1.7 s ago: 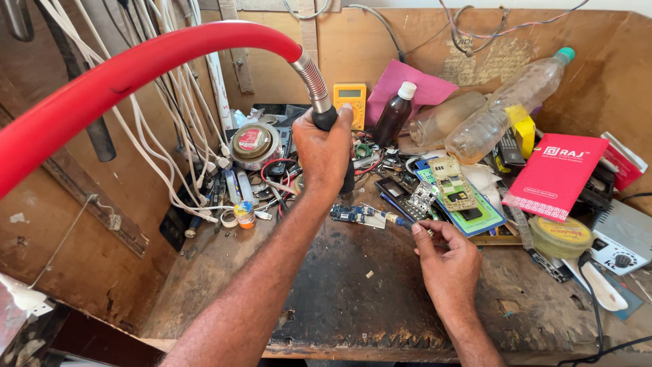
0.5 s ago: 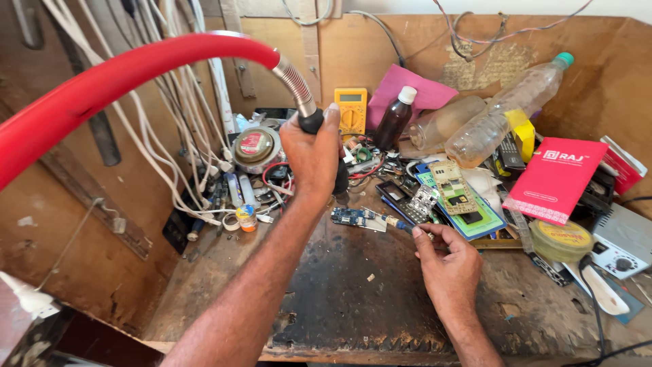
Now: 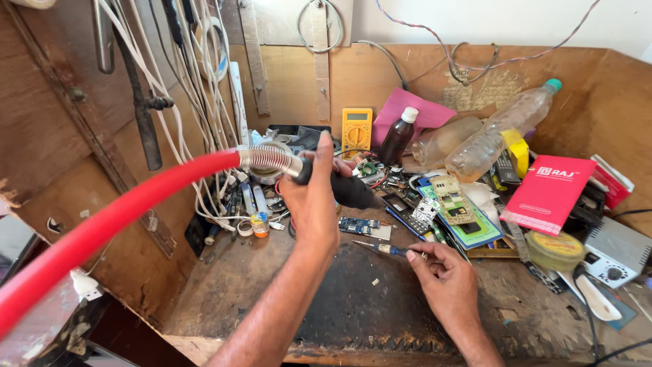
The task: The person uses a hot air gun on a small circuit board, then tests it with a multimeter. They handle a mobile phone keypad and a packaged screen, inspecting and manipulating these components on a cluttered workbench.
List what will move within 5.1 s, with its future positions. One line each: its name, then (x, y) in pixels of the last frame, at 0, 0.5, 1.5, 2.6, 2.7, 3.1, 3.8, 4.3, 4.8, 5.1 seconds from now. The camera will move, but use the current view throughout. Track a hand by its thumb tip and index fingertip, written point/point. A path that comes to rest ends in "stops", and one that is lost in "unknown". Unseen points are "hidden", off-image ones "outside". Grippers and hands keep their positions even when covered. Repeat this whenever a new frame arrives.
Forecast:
hot air gun with red hose: (331, 183) (372, 213) (338, 236) outside outside outside hidden hidden hidden hidden
blue-handled screwdriver: (397, 251) (395, 264) hidden (369, 250) (369, 250) (369, 250) (369, 250) (369, 250) (369, 250) (382, 256)
left hand: (324, 137)/(330, 165) (356, 200)/(366, 179) (324, 270)/(300, 233) outside outside outside (172, 101)/(161, 90) (223, 148)/(212, 129) (308, 254)/(303, 220) (343, 243)/(334, 199)
right hand: (412, 255)/(413, 248) (422, 243)/(403, 247) (345, 239)/(339, 243) (255, 289)/(255, 275) (269, 271)/(272, 257) (295, 234)/(303, 218) (336, 246)/(353, 224) (352, 215)/(382, 176) (360, 247)/(373, 226) (378, 260)/(385, 251)

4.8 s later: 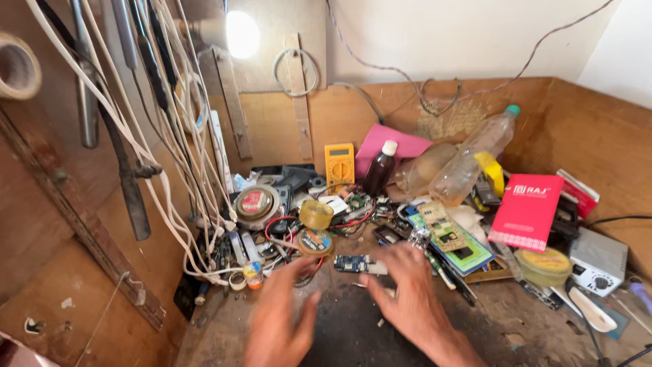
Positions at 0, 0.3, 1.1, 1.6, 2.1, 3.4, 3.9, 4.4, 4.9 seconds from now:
blue-handled screwdriver: (381, 291) (387, 286) (388, 251) (385, 249) (384, 250) (387, 247) (381, 250) hidden hidden
yellow flux jar: (316, 214) (316, 214) (316, 214) (316, 214) (316, 214) (315, 208) (308, 247) (285, 247) (298, 245)
left hand: (315, 297)/(306, 262) (346, 277)/(331, 234) (351, 277)/(326, 233) (358, 285)/(329, 238) (361, 295)/(341, 246) (332, 215)/(291, 184) (328, 255)/(281, 227) (306, 253)/(261, 234) (318, 254)/(280, 229)
right hand: (365, 280)/(374, 256) (383, 290)/(388, 280) (381, 250)/(389, 243) (375, 266)/(375, 260) (387, 271)/(377, 261) (380, 243)/(379, 235) (372, 248)/(373, 239) (311, 252)/(314, 224) (317, 252)/(322, 210)

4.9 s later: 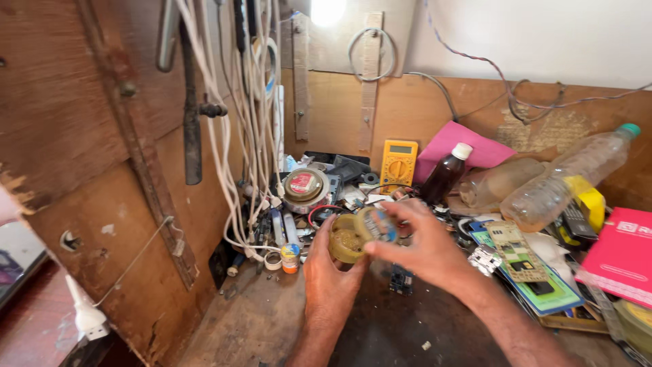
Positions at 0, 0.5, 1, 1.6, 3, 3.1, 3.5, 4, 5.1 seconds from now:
yellow flux jar: (347, 239) (349, 243) (362, 253) (360, 216) (302, 178) stops
round jar lid with blue and orange label: (378, 226) (360, 236) (363, 245) (370, 212) (299, 165) stops
red multimeter probe with lead: hidden hidden hidden hidden (356, 250) (350, 252) (357, 233) (342, 221) (395, 198)
black multimeter probe with lead: hidden hidden hidden hidden hidden hidden (352, 239) (327, 209) (326, 220)
left hand: (369, 252)/(332, 216) (368, 263)/(346, 220) (361, 245)/(337, 216) (357, 205)/(350, 190) (337, 222)/(316, 192) (339, 217)/(319, 197) (342, 204)/(335, 200) (337, 207)/(329, 200) (338, 217)/(340, 219)
right hand: (371, 249)/(381, 206) (354, 263)/(360, 218) (364, 250)/(364, 229) (424, 236)/(444, 218) (410, 243)/(424, 232) (411, 245)/(421, 239) (411, 261)/(425, 260) (397, 294)/(410, 277) (395, 209)/(395, 215)

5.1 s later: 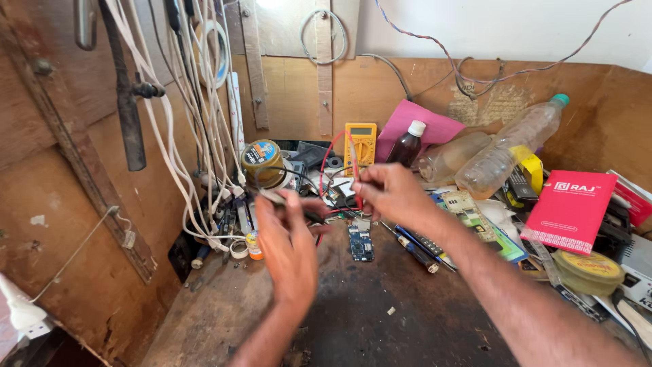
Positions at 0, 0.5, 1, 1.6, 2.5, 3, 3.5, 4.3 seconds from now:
red multimeter probe with lead: (356, 178) (358, 176) (389, 215) (378, 214) (379, 213) (381, 215) (379, 217) (365, 214)
black multimeter probe with lead: (285, 203) (296, 214) (312, 212) (323, 210) (323, 211) (326, 209) (329, 211) (339, 210)
left hand: (297, 199)/(300, 201) (312, 213)/(310, 209) (329, 214)/(325, 211) (336, 215)/(331, 212) (338, 214)/(332, 212) (340, 216)/(334, 213) (340, 217)/(334, 213) (354, 221)/(348, 202)
right hand: (355, 189)/(356, 195) (358, 183)/(359, 183) (376, 227)/(376, 221) (366, 227)/(366, 220) (369, 226)/(367, 220) (368, 227)/(366, 220) (367, 229)/(366, 222) (364, 234)/(363, 219)

